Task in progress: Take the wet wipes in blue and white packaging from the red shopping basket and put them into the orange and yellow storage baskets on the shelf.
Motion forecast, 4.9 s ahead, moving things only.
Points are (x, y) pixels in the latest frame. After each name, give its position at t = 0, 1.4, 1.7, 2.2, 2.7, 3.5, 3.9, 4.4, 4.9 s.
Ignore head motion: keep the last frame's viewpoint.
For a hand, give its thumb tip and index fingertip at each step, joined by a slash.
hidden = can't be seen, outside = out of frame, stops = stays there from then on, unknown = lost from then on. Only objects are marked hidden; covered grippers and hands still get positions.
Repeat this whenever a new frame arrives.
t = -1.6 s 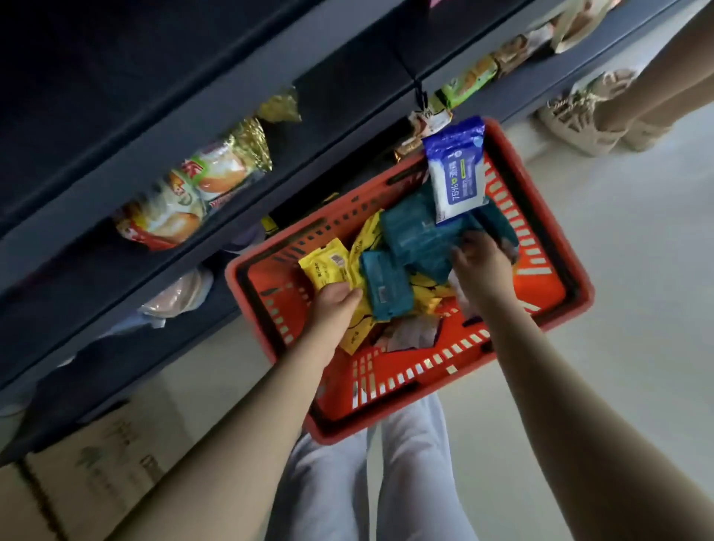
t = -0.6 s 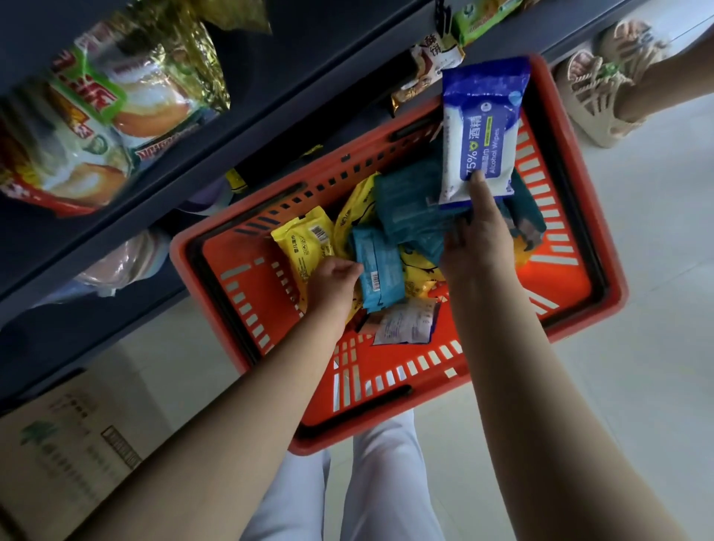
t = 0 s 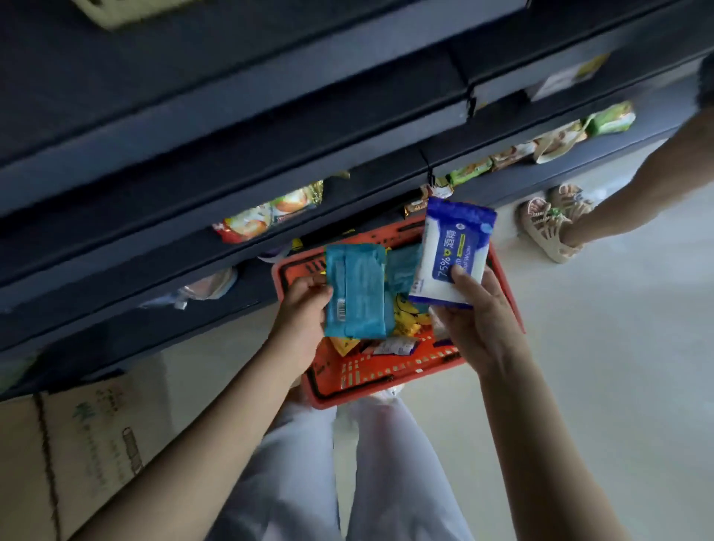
dark blue and white alcohol wipes pack: (453, 253) outside outside outside outside outside stops
light blue and white wet wipes pack: (357, 290) hidden outside outside outside outside outside outside outside

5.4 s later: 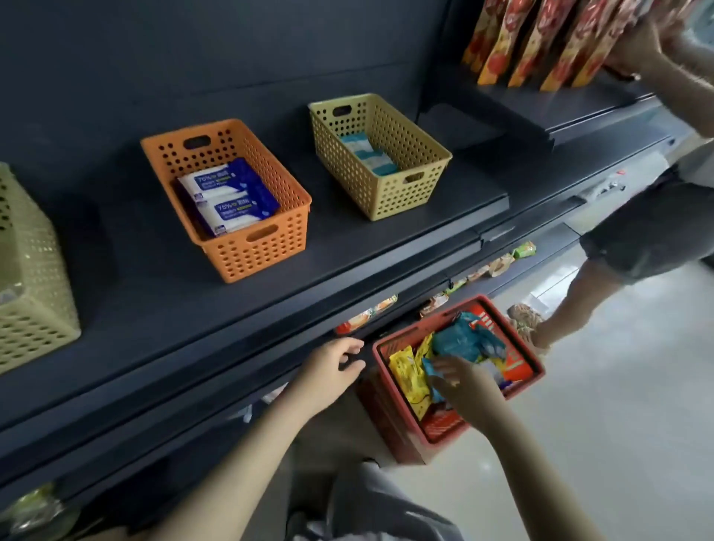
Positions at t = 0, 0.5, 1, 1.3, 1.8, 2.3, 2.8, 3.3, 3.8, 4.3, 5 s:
dark blue and white alcohol wipes pack: hidden (490, 375) (490, 375) (488, 380) (492, 369) (529, 282) (451, 266) (325, 203) (260, 162) (230, 194) (226, 201)
light blue and white wet wipes pack: hidden (436, 379) (436, 379) (438, 378) (442, 377) (465, 308) (351, 320) (212, 283) (150, 190) (122, 174) (134, 167)
left hand: (362, 362)/(365, 343) (421, 386)/(419, 381) (445, 377)/(433, 374) (439, 376)/(426, 376) (437, 372)/(432, 371) (453, 313)/(448, 306) (318, 314)/(328, 312) (174, 281)/(184, 279) (115, 187)/(120, 185) (93, 169)/(100, 174) (112, 164)/(121, 168)
right hand: (431, 381)/(431, 365) (513, 408)/(509, 403) (496, 367)/(499, 359) (485, 365)/(490, 362) (494, 356)/(497, 358) (529, 284)/(537, 271) (457, 265)/(465, 255) (327, 201)/(321, 197) (249, 143)/(258, 145) (234, 194)/(242, 177) (232, 206)/(227, 182)

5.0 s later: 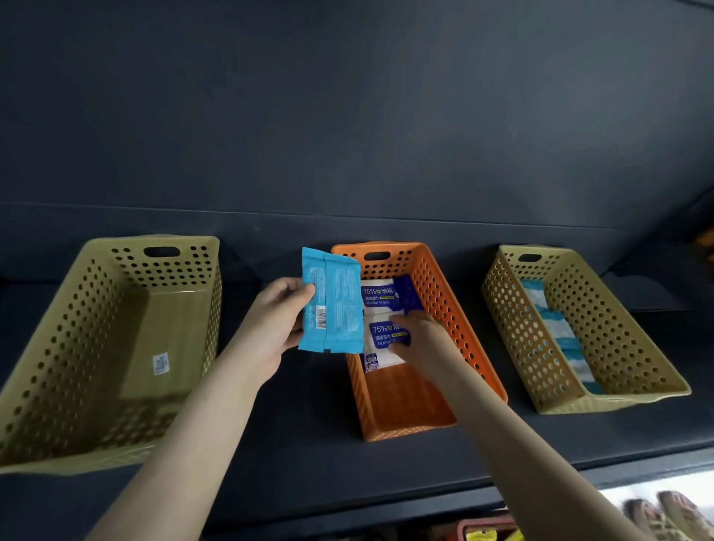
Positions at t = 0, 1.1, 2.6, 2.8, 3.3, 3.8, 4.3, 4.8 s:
light blue and white wet wipes pack: (331, 301) (551, 303) (572, 370) (570, 371) (588, 370) stops
left hand: (311, 286)/(316, 291) (534, 270)/(543, 277) (544, 305)/(522, 261) (545, 305)/(522, 262) (540, 300)/(519, 272) outside outside outside
right hand: (392, 343)/(393, 309) (567, 265)/(515, 269) (560, 365)/(535, 343) (559, 366)/(539, 341) (588, 333)/(577, 315) outside outside outside

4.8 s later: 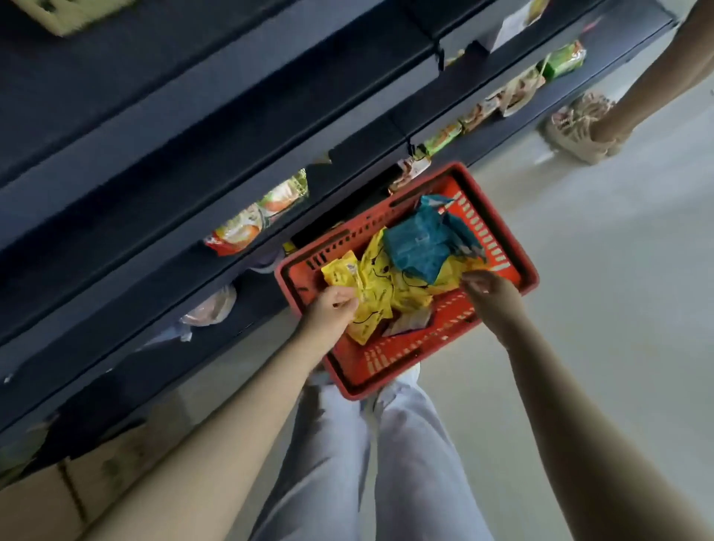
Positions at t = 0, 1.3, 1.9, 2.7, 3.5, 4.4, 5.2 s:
light blue and white wet wipes pack: hidden (446, 231) (510, 243) hidden outside outside outside
light blue and white wet wipes pack: hidden (394, 262) (374, 286) hidden outside outside outside
left hand: (357, 301)/(358, 294) (396, 261)/(385, 259) (362, 269)/(357, 260) unknown
right hand: (462, 284)/(461, 280) (439, 234)/(456, 234) (516, 236)/(510, 229) unknown

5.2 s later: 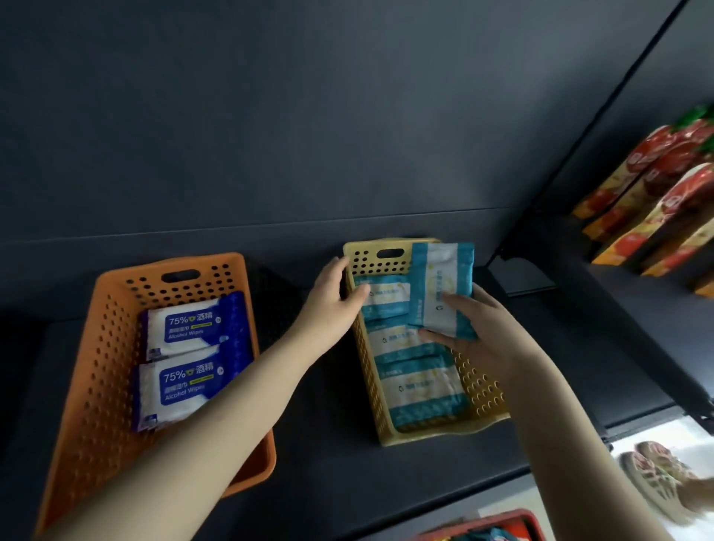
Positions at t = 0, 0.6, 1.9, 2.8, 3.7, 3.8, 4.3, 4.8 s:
light blue and white wet wipes pack: (442, 290) (412, 332) (401, 336) stops
left hand: (372, 282)/(355, 251) (372, 295)/(347, 253) (365, 297)/(337, 252) outside outside outside outside outside
right hand: (440, 296)/(434, 282) (403, 333)/(404, 334) (417, 317)/(419, 291) outside outside outside outside outside

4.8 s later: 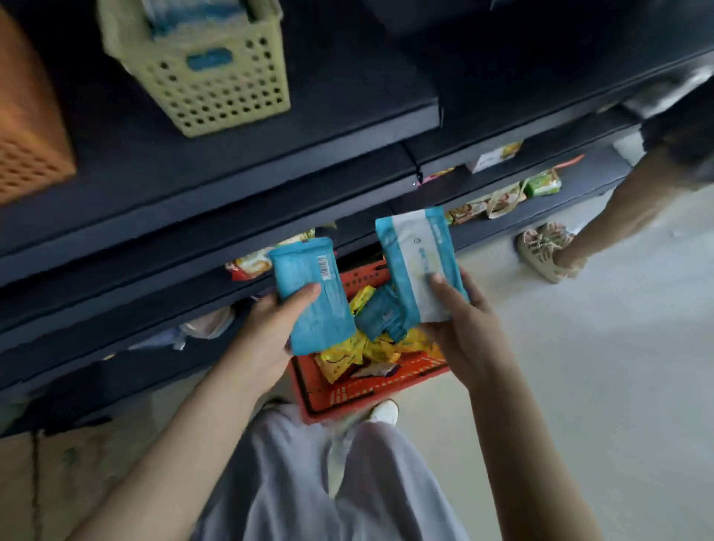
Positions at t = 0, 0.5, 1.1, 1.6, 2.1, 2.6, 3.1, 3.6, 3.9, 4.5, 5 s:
light blue and white wet wipes pack: (422, 265) (50, 156) outside (192, 38) (215, 75) (130, 14) stops
light blue and white wet wipes pack: (312, 296) outside outside outside outside outside outside outside stops
left hand: (318, 286)/(324, 277) outside outside outside outside outside outside outside outside outside (77, 446)/(92, 426)
right hand: (429, 275)/(422, 259) (66, 174)/(106, 157) outside (192, 24)/(188, 17) (204, 43)/(223, 24) outside outside outside/(176, 4) outside outside (202, 460)/(205, 441)

